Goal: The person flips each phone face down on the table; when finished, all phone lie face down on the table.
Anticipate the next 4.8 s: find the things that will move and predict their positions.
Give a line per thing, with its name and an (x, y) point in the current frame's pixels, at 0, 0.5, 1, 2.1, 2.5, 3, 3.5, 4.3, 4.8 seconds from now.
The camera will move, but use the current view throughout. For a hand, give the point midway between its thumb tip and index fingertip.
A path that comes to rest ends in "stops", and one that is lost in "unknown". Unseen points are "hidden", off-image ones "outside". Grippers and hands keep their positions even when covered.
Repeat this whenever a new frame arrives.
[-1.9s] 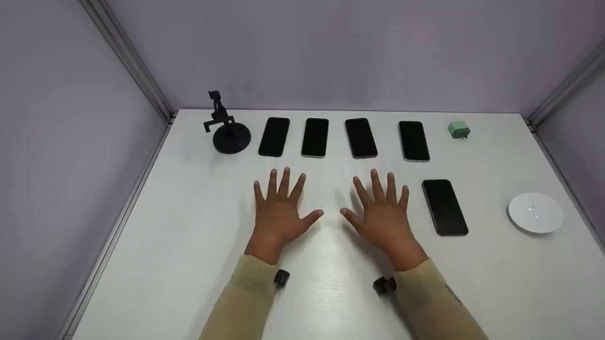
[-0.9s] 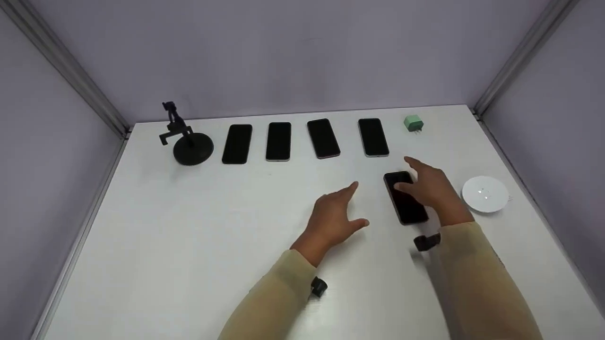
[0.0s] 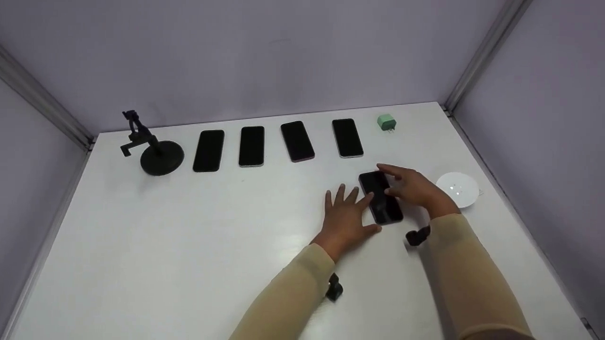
pink smartphone: (381, 197) (380, 199) (377, 196) (362, 194) (361, 195) (349, 192) (331, 197) (297, 208) (250, 218)
left hand: (376, 208) (377, 208) (373, 207) (370, 214) (368, 216) (350, 213) (324, 209) (287, 219) (243, 230)
right hand: (381, 177) (379, 178) (380, 175) (369, 175) (367, 175) (351, 177) (332, 182) (306, 193) (263, 202)

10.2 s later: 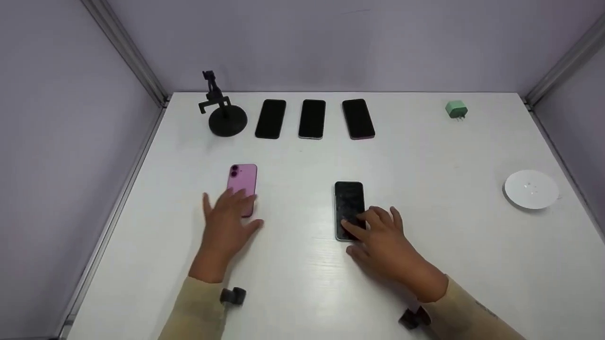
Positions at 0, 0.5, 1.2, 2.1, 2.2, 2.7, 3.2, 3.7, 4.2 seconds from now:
light blue smartphone: (350, 211) (351, 211) (351, 212) (345, 211) (344, 209) (337, 206) (335, 204) (329, 202) (323, 203)
left hand: (263, 209) (340, 225) (345, 228) (337, 227) (336, 227) (333, 224) (339, 229) (325, 224) (315, 220)
right hand: (346, 232) (351, 232) (366, 189) (356, 190) (354, 187) (344, 183) (340, 181) (335, 181) (329, 187)

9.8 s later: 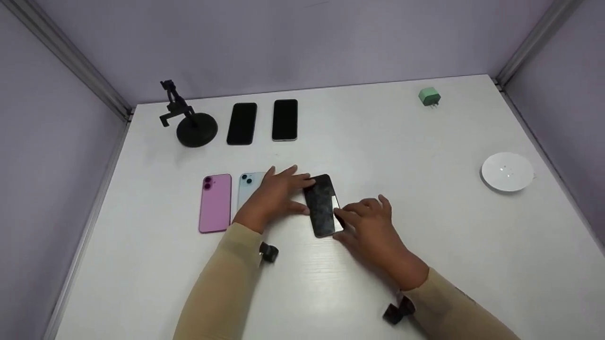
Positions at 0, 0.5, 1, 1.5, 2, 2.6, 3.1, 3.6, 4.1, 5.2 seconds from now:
pink smartphone: (323, 205) (323, 206) (322, 205) (321, 206) (324, 203) (330, 200) (330, 199) (329, 199) (306, 201) hidden
left hand: (312, 194) (312, 195) (312, 192) (310, 193) (316, 185) (328, 182) (319, 186) (317, 188) (296, 193) unknown
right hand: (335, 220) (333, 221) (334, 220) (333, 223) (333, 219) (338, 210) (342, 210) (341, 212) (318, 216) unknown

